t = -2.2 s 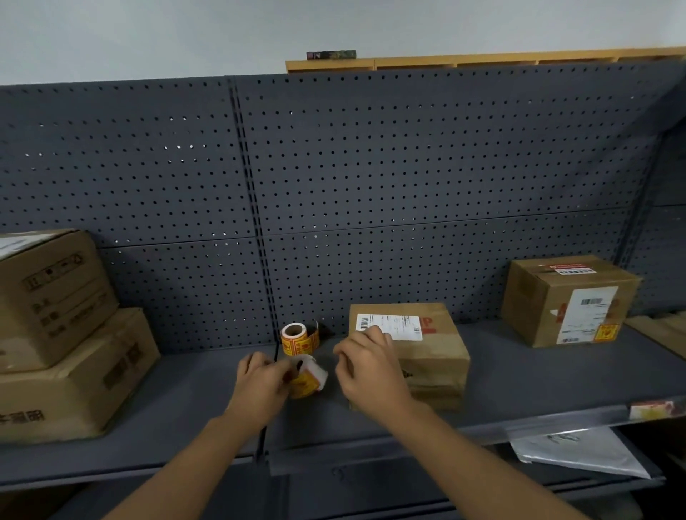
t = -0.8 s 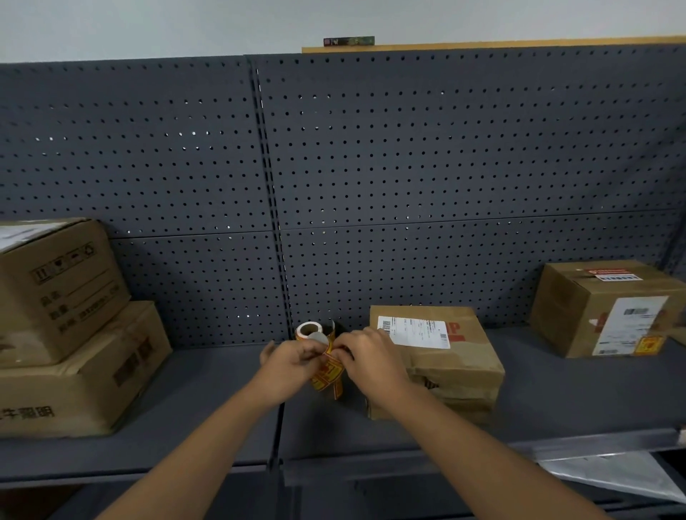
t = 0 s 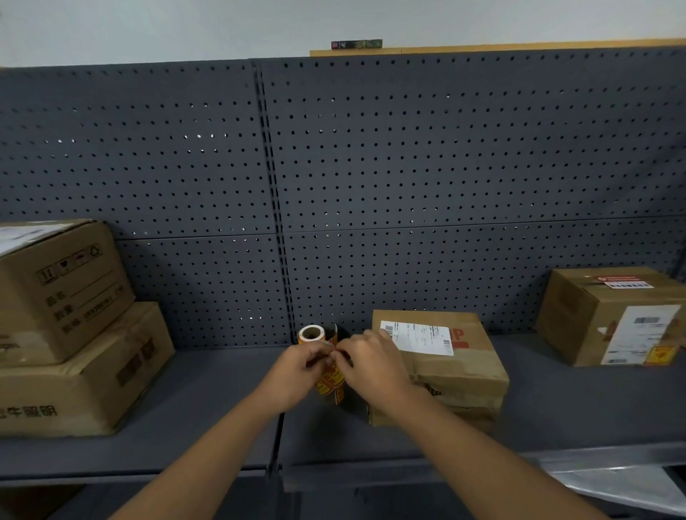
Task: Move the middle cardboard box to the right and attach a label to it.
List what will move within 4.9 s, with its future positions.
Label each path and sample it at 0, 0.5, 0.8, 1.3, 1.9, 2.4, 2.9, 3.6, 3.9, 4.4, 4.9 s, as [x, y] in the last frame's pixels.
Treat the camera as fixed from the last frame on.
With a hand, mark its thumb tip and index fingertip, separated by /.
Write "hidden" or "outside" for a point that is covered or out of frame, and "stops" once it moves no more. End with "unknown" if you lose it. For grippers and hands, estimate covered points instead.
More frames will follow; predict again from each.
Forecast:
roll of yellow and red labels: [329, 378] [330, 380] [331, 378] [331, 377] [345, 394] stops
yellow and red sticker label: hidden hidden [337, 352] [358, 344] [390, 329] [399, 336] [411, 343] [433, 336] [444, 336] [480, 365] [511, 352]
left hand: [324, 362]/[335, 364] [331, 359]/[341, 360] [328, 360]/[338, 353] [327, 361]/[335, 357] [345, 366]/[349, 342] [377, 336]/[380, 327] [404, 330]/[407, 324] [426, 352]/[424, 338] [420, 330]/[415, 321] [466, 363]/[462, 351] [506, 353]/[498, 347]
right hand: [335, 348]/[338, 349] [339, 350]/[346, 360] [347, 343]/[349, 352] [369, 333]/[364, 343] [411, 324]/[404, 336] [422, 328]/[414, 341] [441, 302]/[420, 326] [444, 330]/[440, 332] [462, 332]/[457, 333] [488, 361]/[492, 366] [518, 349]/[518, 353]

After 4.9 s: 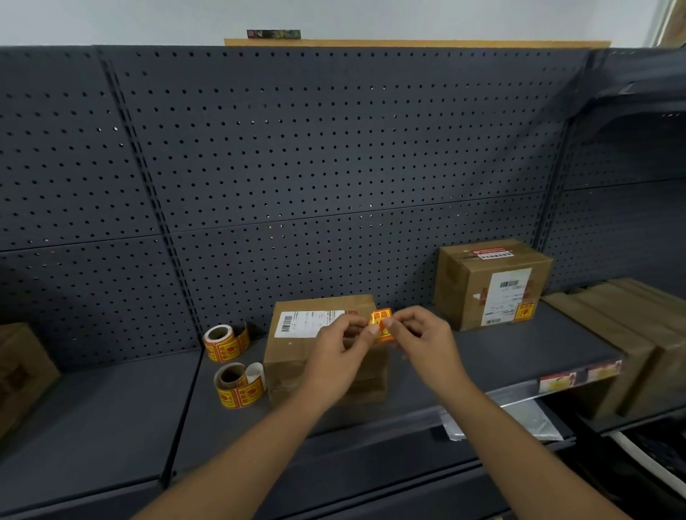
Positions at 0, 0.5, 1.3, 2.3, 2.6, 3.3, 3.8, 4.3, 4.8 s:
yellow and red sticker label: [382, 325] [373, 328] [367, 336] [367, 342] [369, 342] [369, 343] [369, 343] [372, 341] [365, 341]
left hand: [375, 327]/[372, 322] [366, 325]/[359, 313] [364, 337]/[356, 306] [360, 328]/[354, 312] [358, 328]/[356, 309] [363, 334]/[354, 311] [358, 324]/[356, 312] [359, 326]/[356, 310] [330, 314]/[328, 305]
right hand: [388, 322]/[389, 325] [382, 320]/[388, 328] [376, 335]/[381, 342] [371, 325]/[386, 343] [384, 329]/[384, 345] [370, 331]/[375, 348] [368, 324]/[379, 349] [377, 327]/[385, 348] [381, 318]/[391, 346]

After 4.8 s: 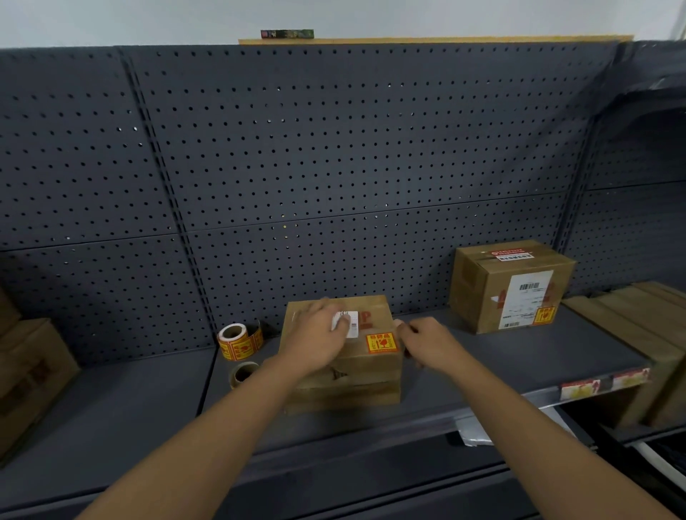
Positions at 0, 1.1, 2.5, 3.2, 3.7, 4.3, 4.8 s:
cardboard box with white shipping label and red letters: [343, 352] [340, 328] [345, 347] [409, 333] [517, 326] [576, 316] [574, 316]
yellow and red sticker label: [381, 343] [385, 351] [388, 383] [456, 371] [577, 358] [642, 340] [633, 339]
left hand: [345, 315]/[343, 306] [303, 327]/[298, 312] [299, 310]/[301, 304] [362, 299]/[363, 289] [475, 290]/[471, 281] [554, 278]/[513, 275] [534, 283]/[504, 276]
right hand: [397, 320]/[407, 349] [393, 331]/[387, 319] [382, 300]/[378, 298] [448, 291]/[456, 284] [555, 279]/[555, 276] [613, 275]/[609, 272] [610, 273]/[603, 273]

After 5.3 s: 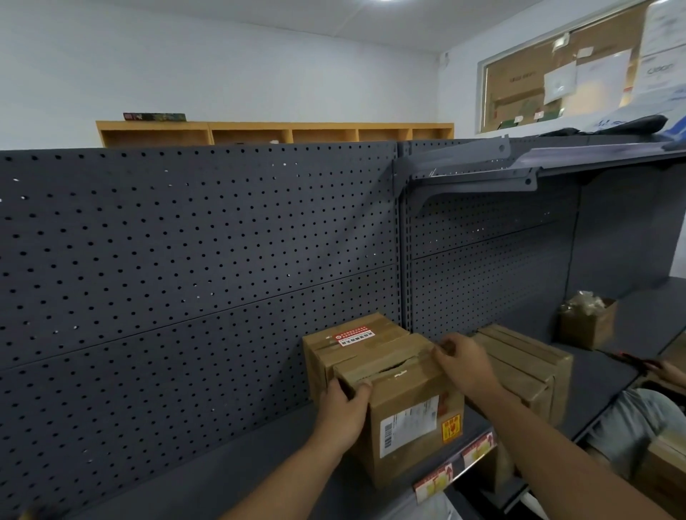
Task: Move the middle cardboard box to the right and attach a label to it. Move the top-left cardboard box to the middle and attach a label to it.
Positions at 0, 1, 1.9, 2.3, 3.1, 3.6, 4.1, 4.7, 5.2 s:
cardboard box with white shipping label and red letters: [400, 407] [385, 410] stops
baby wipes cardboard box: outside outside outside outside outside outside outside [11, 481] [158, 468]
left hand: [368, 375]/[358, 371] [181, 455]/[176, 411] outside unknown
right hand: [434, 348]/[435, 349] [267, 431]/[271, 393] outside outside unknown

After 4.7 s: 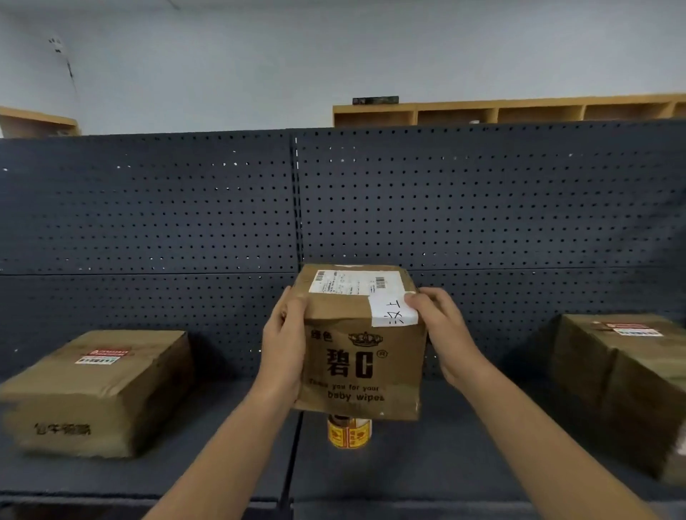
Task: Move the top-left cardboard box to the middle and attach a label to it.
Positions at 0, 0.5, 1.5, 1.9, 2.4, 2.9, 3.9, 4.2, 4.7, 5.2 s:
baby wipes cardboard box: [357, 341] [447, 372] [456, 380] [463, 374] [451, 377] stops
roll of yellow and red labels: [349, 432] [349, 432] [349, 432] [349, 432] [349, 432] [349, 432] [358, 419] [346, 409] [345, 417] [349, 417]
left hand: [302, 293]/[293, 284] [405, 327]/[388, 315] [429, 386]/[414, 361] [423, 355]/[422, 348] [420, 339]/[419, 349] [387, 335]/[382, 334] [339, 435]/[342, 424] [347, 402]/[348, 397] [348, 400]/[356, 392] [350, 401]/[360, 391]
right hand: [409, 296]/[408, 294] [498, 334]/[490, 328] [505, 393]/[503, 369] [507, 330]/[499, 354] [494, 330]/[485, 336] [490, 326]/[481, 315] [378, 404]/[364, 395] [362, 405]/[355, 397] [355, 402]/[352, 398] [357, 401]/[353, 399]

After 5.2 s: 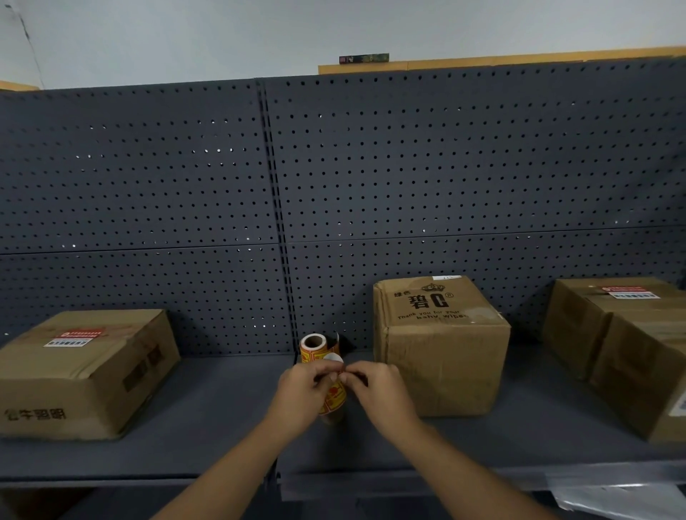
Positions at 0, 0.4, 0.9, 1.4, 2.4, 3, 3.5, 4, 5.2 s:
roll of yellow and red labels: [333, 391] [336, 393] [337, 387] [342, 387] [331, 394] [335, 397] [349, 402] stops
yellow and red sticker label: hidden hidden hidden hidden [368, 376] [381, 353] [395, 329] [406, 317] [443, 321]
left hand: [334, 375]/[345, 364] [333, 382]/[345, 364] [330, 382]/[347, 367] [351, 388]/[362, 376] [323, 388]/[333, 371] [328, 394]/[337, 374] [359, 346]/[369, 328] [403, 323]/[407, 310] [419, 305]/[414, 290]
right hand: [341, 375]/[337, 373] [346, 372]/[340, 375] [345, 373]/[341, 377] [351, 367]/[352, 374] [386, 368]/[384, 379] [402, 346]/[396, 356] [413, 323]/[415, 335] [409, 316]/[410, 323] [454, 310]/[454, 312]

